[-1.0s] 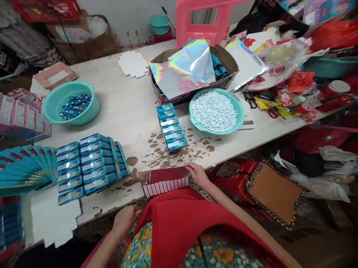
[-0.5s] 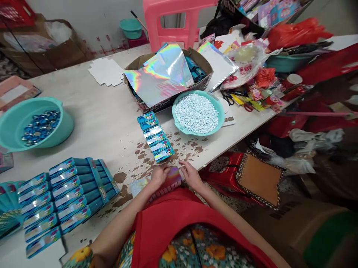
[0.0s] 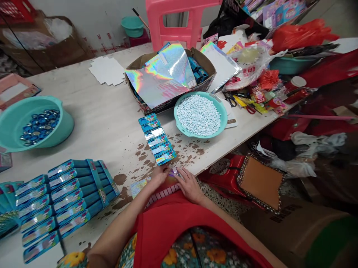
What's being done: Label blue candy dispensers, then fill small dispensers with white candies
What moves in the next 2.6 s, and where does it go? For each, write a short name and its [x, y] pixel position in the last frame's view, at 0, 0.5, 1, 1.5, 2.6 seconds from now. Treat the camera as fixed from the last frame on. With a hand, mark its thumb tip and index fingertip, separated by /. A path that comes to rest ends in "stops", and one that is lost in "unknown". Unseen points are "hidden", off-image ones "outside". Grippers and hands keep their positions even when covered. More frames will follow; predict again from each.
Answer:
holographic label sheet: [159, 186] [161, 184] [152, 186] [152, 186] [155, 187]
left hand: [170, 168]/[171, 171] [158, 175]/[160, 175] [142, 137]/[142, 136] [140, 129]/[139, 127] [166, 169]/[166, 172]
right hand: [179, 182]/[175, 176] [184, 170]/[184, 171] [150, 131]/[152, 132] [150, 124]/[154, 123] [172, 179]/[170, 173]

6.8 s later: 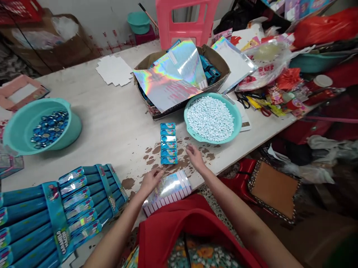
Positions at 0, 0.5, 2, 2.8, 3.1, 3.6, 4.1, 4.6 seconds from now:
left hand: [166, 172]/[165, 172] [175, 180]/[173, 179] [168, 174]/[170, 175] [160, 161]/[158, 157] [167, 174]/[164, 170] [167, 179]/[169, 180] [166, 178]/[168, 180] [166, 173]/[169, 172]
right hand: [186, 149]/[186, 145] [187, 177]/[187, 170] [174, 171]/[175, 173] [171, 158]/[179, 151] [179, 160]/[181, 154] [174, 185]/[170, 178] [172, 185]/[169, 178] [177, 180]/[178, 182]

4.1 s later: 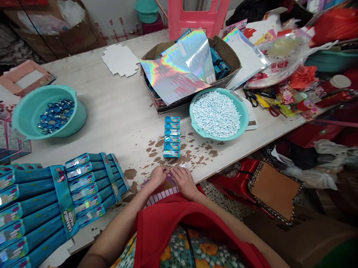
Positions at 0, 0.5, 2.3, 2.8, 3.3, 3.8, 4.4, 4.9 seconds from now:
left hand: [168, 171]/[169, 173] [168, 165]/[171, 164] [169, 174]/[166, 175] [167, 173]/[167, 177] [172, 166]/[173, 161] [167, 139]/[167, 137] [164, 175]/[161, 177] [162, 174]/[161, 179]
right hand: [173, 177]/[170, 171] [179, 171]/[180, 174] [185, 171]/[187, 169] [171, 181]/[167, 173] [179, 167]/[179, 169] [178, 139]/[179, 140] [184, 159]/[182, 158] [169, 184]/[165, 179]

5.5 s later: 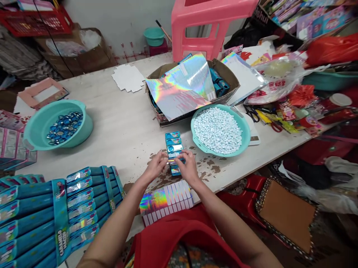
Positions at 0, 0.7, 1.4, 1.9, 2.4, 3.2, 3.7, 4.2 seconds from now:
holographic label sheet: [166, 202] [166, 202] [164, 205] [167, 202] [167, 202] [165, 203] [167, 204] [159, 202]
left hand: [168, 161]/[169, 160] [168, 164]/[168, 159] [157, 191]/[159, 194] [169, 170]/[169, 171] [166, 143]/[166, 139] [153, 198]/[155, 197] [153, 191]/[154, 193] [167, 152]/[167, 153]
right hand: [177, 159]/[177, 160] [182, 150]/[183, 146] [166, 200]/[162, 198] [175, 166]/[176, 168] [176, 141]/[177, 140] [163, 193]/[158, 187] [162, 200]/[161, 202] [174, 150]/[174, 150]

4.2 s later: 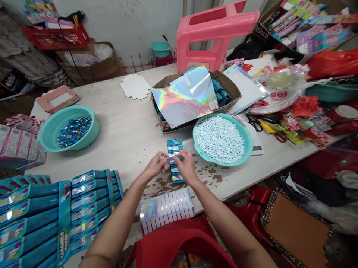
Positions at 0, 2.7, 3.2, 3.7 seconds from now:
holographic label sheet: [167, 210] [167, 210] [167, 210] [178, 206]
row of blue candy dispensers: [177, 161] hidden [53, 215] [53, 215]

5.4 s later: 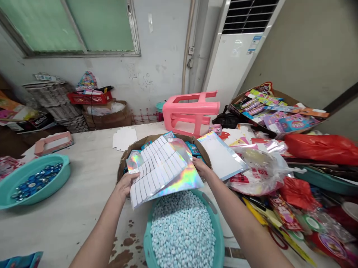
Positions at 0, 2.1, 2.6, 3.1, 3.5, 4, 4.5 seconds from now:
holographic label sheet: [158, 170] [226, 162] stops
stack of holographic sheets: [176, 173] [228, 164] stops
teal basin of white candies: [183, 231] [183, 235] outside outside stops
white digital scale: [232, 242] [232, 242] [232, 242] [216, 233] [204, 226] [204, 230] [204, 230]
left hand: [141, 174]/[141, 171] [152, 232]/[151, 232] unknown
right hand: [187, 160]/[186, 160] [211, 211]/[211, 206] [183, 236]/[185, 223] unknown

